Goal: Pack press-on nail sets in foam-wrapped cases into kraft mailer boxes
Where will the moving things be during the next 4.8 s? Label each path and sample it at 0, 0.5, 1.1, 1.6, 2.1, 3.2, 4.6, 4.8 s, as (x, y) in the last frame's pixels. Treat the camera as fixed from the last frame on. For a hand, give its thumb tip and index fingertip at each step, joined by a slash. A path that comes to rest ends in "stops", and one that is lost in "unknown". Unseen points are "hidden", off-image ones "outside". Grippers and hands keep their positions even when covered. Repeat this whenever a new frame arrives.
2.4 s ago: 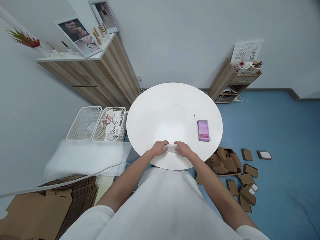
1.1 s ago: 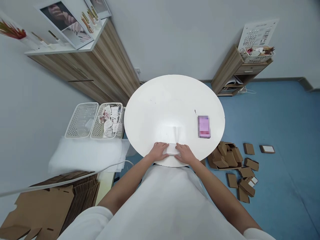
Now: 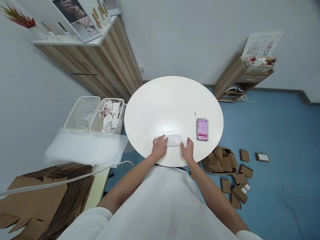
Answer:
left hand: (165, 146)/(167, 138) (166, 152)/(169, 144) (166, 159)/(172, 150) (166, 159)/(171, 149) (163, 160)/(169, 151) (164, 146)/(163, 143) (161, 153)/(167, 144) (161, 151)/(167, 144)
right hand: (182, 144)/(187, 139) (178, 144)/(185, 140) (177, 145)/(178, 146) (173, 146)/(171, 143) (171, 151)/(173, 142) (169, 150)/(169, 140) (168, 153)/(166, 145) (169, 150)/(165, 143)

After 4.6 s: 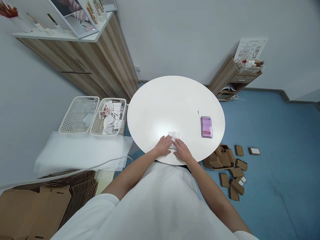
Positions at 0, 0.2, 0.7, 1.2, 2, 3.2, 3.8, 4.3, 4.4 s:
white foam-wrapped nail case: (173, 139) (173, 139) (172, 143) (173, 139) (171, 141) (140, 119) stops
left hand: (170, 152)/(175, 142) (170, 150)/(174, 142) (170, 144)/(170, 144) (169, 143)/(166, 136) (168, 143)/(165, 140) (136, 129)/(134, 121) (136, 129)/(134, 121) (138, 144)/(139, 139) (138, 146)/(140, 141)
right hand: (176, 151)/(173, 143) (176, 149)/(172, 142) (176, 143)/(175, 145) (178, 144)/(182, 138) (176, 144)/(177, 140) (138, 127)/(143, 120) (138, 127)/(144, 119) (153, 148)/(155, 143) (154, 152)/(155, 147)

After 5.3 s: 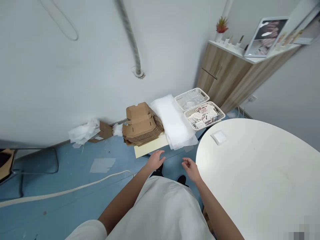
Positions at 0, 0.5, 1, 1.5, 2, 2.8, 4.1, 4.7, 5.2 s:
kraft mailer box: (139, 121) (139, 121) (140, 121) (138, 120) (139, 118) (137, 119) (156, 131) (198, 154) (239, 193)
left hand: (165, 158)/(166, 153) (141, 139)/(142, 136) (142, 135)/(142, 135) (139, 133)/(142, 135) (136, 132)/(139, 133) (129, 136)/(121, 127) (139, 137)/(145, 139) (182, 154)/(185, 151) (226, 181)/(222, 172)
right hand: (183, 163)/(182, 159) (157, 137)/(157, 132) (154, 127)/(155, 121) (152, 125)/(154, 121) (150, 132)/(152, 130) (147, 117)/(148, 117) (170, 136)/(173, 132) (215, 183)/(218, 178) outside/(255, 234)

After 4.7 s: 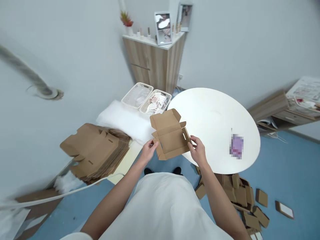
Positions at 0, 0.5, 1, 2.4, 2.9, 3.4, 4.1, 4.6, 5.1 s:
kraft mailer box: (170, 134) (207, 139) (207, 138) (205, 134) (204, 134) (206, 133) (205, 134) stops
left hand: (158, 143)/(160, 139) (196, 137)/(190, 134) (196, 134)/(193, 136) (190, 144)/(194, 147) (192, 144)/(194, 149) (192, 142)/(194, 144) (184, 141)/(181, 132) (187, 137)/(186, 135) (192, 139)/(190, 136)
right hand: (190, 143)/(190, 139) (223, 156)/(221, 153) (219, 157)/(219, 151) (214, 139)/(213, 134) (215, 145)/(213, 137) (208, 145)/(213, 136) (204, 150)/(211, 137) (201, 152)/(208, 138) (200, 152)/(206, 139)

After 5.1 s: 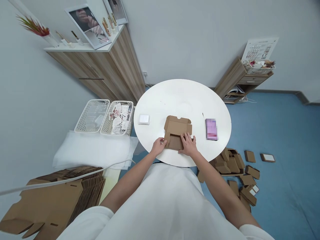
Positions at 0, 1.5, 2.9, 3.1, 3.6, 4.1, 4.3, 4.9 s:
kraft mailer box: (177, 133) (176, 132) (178, 130) (179, 129) (179, 129) (180, 129) stops
left hand: (166, 142)/(164, 140) (173, 151)/(173, 133) (177, 148)/(175, 130) (177, 148)/(174, 131) (169, 143)/(168, 141) (169, 142)/(168, 140) (169, 141)/(167, 138) (173, 141)/(171, 135)
right hand: (178, 152)/(181, 136) (181, 152)/(181, 133) (190, 139)/(191, 136) (190, 140)/(191, 138) (189, 141)/(191, 140) (189, 139)/(191, 141) (190, 140)/(192, 140) (192, 140)/(191, 139)

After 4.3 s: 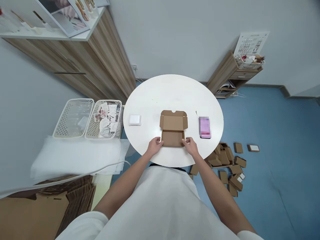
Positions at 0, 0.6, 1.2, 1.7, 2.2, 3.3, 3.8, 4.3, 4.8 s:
white foam-wrapped nail case: (134, 120) (134, 120) (134, 120) (134, 120) (135, 120) (167, 127) (175, 135) (174, 137) (173, 138)
left hand: (163, 142)/(161, 138) (166, 142)/(164, 136) (159, 140)/(156, 135) (129, 125)/(126, 124) (132, 121)/(130, 119) (162, 130)/(161, 125) (169, 138)/(169, 134) (170, 141)/(170, 134) (157, 119)/(161, 124)
right hand: (184, 140)/(186, 139) (186, 141)/(185, 139) (191, 144)/(194, 139) (146, 131)/(148, 128) (139, 121)/(142, 120) (172, 132)/(174, 129) (180, 140)/(179, 134) (180, 141)/(178, 137) (196, 124)/(193, 125)

